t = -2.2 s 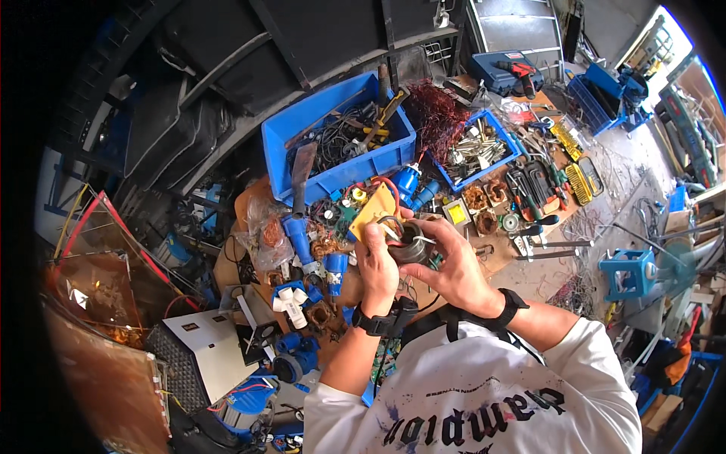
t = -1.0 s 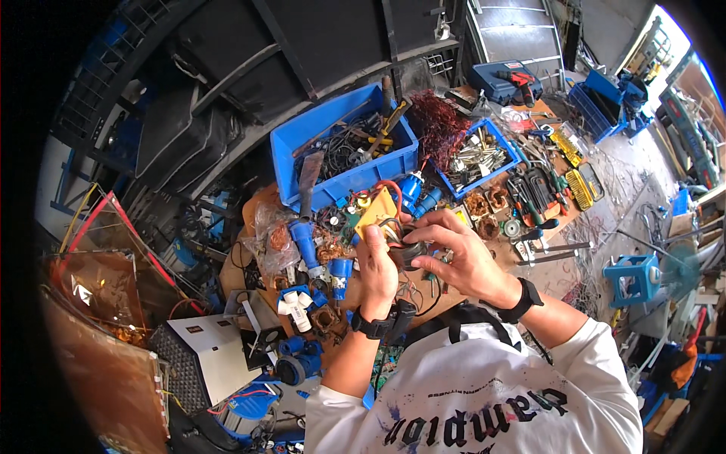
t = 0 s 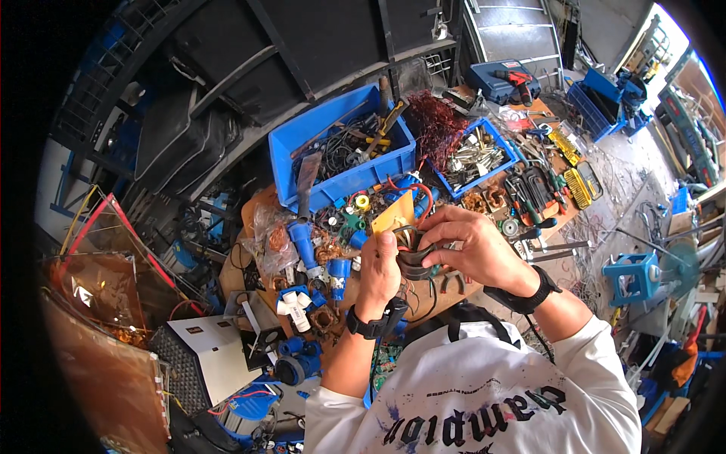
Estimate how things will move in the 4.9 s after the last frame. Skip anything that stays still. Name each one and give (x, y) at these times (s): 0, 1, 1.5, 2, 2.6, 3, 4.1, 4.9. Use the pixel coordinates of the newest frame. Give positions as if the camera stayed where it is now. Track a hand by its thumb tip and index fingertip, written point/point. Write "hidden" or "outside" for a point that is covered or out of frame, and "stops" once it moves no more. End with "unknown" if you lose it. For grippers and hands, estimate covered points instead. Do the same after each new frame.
yellow board with ferrite rings and wires: (402, 233) (399, 235) (391, 224) (399, 217) (415, 207) (416, 221) (398, 216) (415, 252)
left hand: (382, 228)/(411, 222) (367, 228)/(402, 214) (369, 226)/(397, 214) (399, 232)/(394, 205) (379, 227)/(373, 232) (388, 230)/(388, 218) (392, 250)/(374, 250) (429, 275)/(409, 259)
right hand: (427, 265)/(422, 245) (409, 253)/(419, 225) (400, 263)/(408, 220) (409, 249)/(416, 207) (422, 235)/(431, 196) (423, 248)/(432, 204) (402, 227)/(416, 199) (417, 266)/(424, 250)

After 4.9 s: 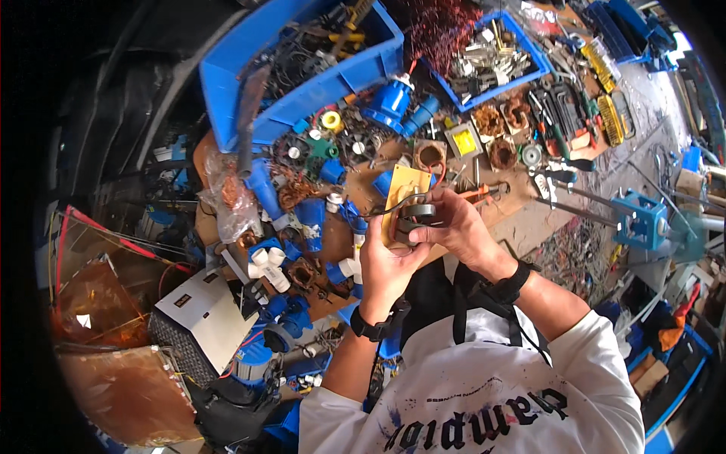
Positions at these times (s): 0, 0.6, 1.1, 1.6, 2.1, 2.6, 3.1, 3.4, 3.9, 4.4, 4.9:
yellow board with ferrite rings and wires: (408, 205) (428, 199) (430, 201) (432, 198) (436, 195) (439, 192) (437, 190) (437, 190) (436, 189) (446, 190) (460, 180)
left hand: (429, 240)/(400, 214) (437, 229)/(418, 202) (441, 230)/(418, 203) (445, 232)/(419, 202) (451, 230)/(427, 201) (452, 231)/(433, 203) (449, 231)/(431, 200) (447, 232)/(430, 197) (455, 228)/(431, 199) (466, 224)/(437, 199) (470, 234)/(442, 202)
right hand: (412, 235)/(421, 202) (434, 213)/(436, 199) (441, 224)/(443, 199) (445, 225)/(447, 192) (452, 215)/(453, 185) (455, 208)/(454, 181) (454, 204)/(453, 178) (453, 203)/(451, 178) (455, 206)/(456, 176) (461, 215)/(466, 182) (476, 204)/(481, 172)

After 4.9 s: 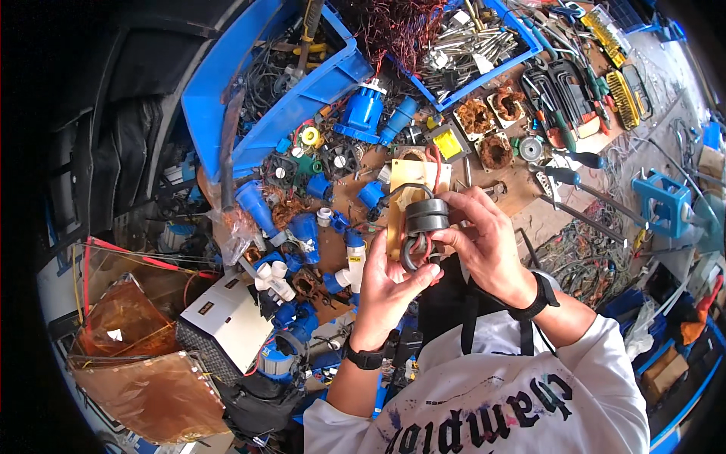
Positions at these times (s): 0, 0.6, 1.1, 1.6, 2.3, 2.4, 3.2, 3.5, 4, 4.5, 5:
yellow board with ferrite rings and wires: (420, 209) (431, 211) (416, 204) (418, 207) (430, 231) (430, 239) (437, 275) (430, 286) (423, 278) (437, 285) (446, 295)
left hand: (432, 267)/(406, 231) (439, 263)/(426, 231) (448, 267)/(410, 226) (462, 268)/(420, 218) (473, 296)/(447, 246) (472, 303)/(443, 252) (496, 333)/(467, 288) (490, 340)/(454, 293) (474, 332)/(434, 283) (446, 334)/(429, 293) (442, 338)/(431, 304)
right hand: (435, 236)/(441, 199) (445, 235)/(452, 198) (437, 248)/(442, 248) (454, 237)/(448, 254) (470, 269)/(463, 275) (476, 278)/(468, 280) (482, 312)/(488, 304) (501, 330)/(480, 319) (512, 332)/(487, 339) (508, 358)/(483, 359) (491, 390)/(485, 377)

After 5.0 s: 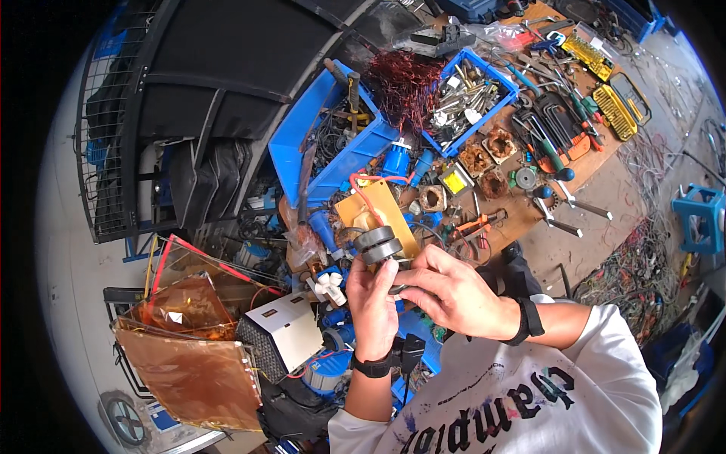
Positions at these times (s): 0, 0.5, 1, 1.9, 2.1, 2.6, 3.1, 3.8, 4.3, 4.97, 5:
yellow board with ferrite rings and wires: (377, 232) (378, 235) (381, 233) (389, 232) (391, 231) (388, 233) (385, 238) (384, 239) (365, 259) (358, 278) (357, 278)
left hand: (382, 261)/(381, 246) (387, 265)/(381, 248) (382, 258)/(388, 249) (393, 261)/(392, 246) (397, 258)/(395, 247) (394, 258)/(393, 245) (394, 255)/(395, 246) (385, 255)/(394, 245) (358, 269)/(365, 263) (356, 291)/(354, 284) (356, 291)/(354, 283)
right hand: (409, 301)/(398, 282) (414, 303)/(405, 286) (421, 300)/(421, 262) (429, 300)/(421, 263) (429, 296)/(421, 261) (426, 295)/(418, 257) (423, 298)/(407, 263) (493, 231)/(484, 230) (493, 237)/(497, 230) (492, 219)/(492, 225) (493, 217)/(494, 224)

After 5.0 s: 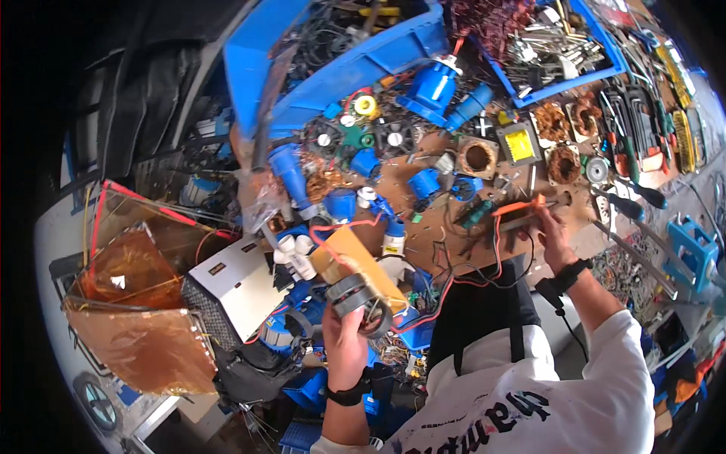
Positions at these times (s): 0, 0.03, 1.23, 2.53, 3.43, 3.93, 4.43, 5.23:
yellow board with ferrite rings and wires: (354, 281) (353, 282) (352, 447) outside outside outside outside outside
large orange-handled cutting pliers: (533, 205) (535, 204) (674, 407) (649, 307) (660, 364) (663, 350) (670, 382) (683, 353)
left hand: (353, 308)/(346, 288) (354, 307)/(347, 287) outside/(402, 419) outside outside outside outside outside
right hand: (541, 205)/(536, 212) (543, 204)/(538, 210) (652, 399)/(677, 363) (654, 297)/(636, 286) (663, 340)/(664, 352) (660, 331)/(664, 342) (650, 377)/(666, 360) (676, 334)/(666, 342)

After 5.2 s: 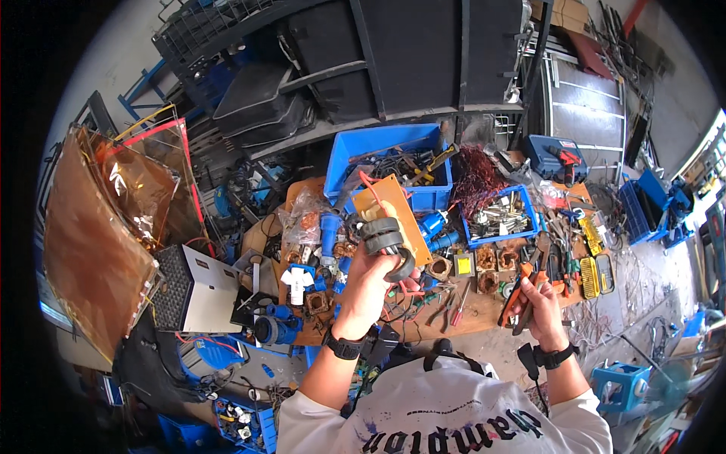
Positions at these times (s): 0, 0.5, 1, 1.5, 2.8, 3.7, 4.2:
yellow board with ferrite rings and wires: (389, 225) (391, 222) (381, 229) (395, 235) (397, 238) (419, 255) (443, 265)
large orange-handled cutting pliers: (531, 278) (532, 273) (527, 280) (527, 294) (518, 293) (534, 317) (531, 343)
left hand: (392, 257)/(399, 245) (393, 249)/(402, 244) (380, 260)/(395, 246) (409, 262)/(395, 228) (406, 250)/(391, 229) (424, 266)/(424, 267) (445, 273)/(431, 269)
right hand: (526, 278)/(527, 289) (522, 278)/(524, 282) (517, 284)/(518, 290) (516, 298)/(517, 308) (508, 294)/(508, 303) (523, 329)/(527, 324) (522, 351)/(523, 350)

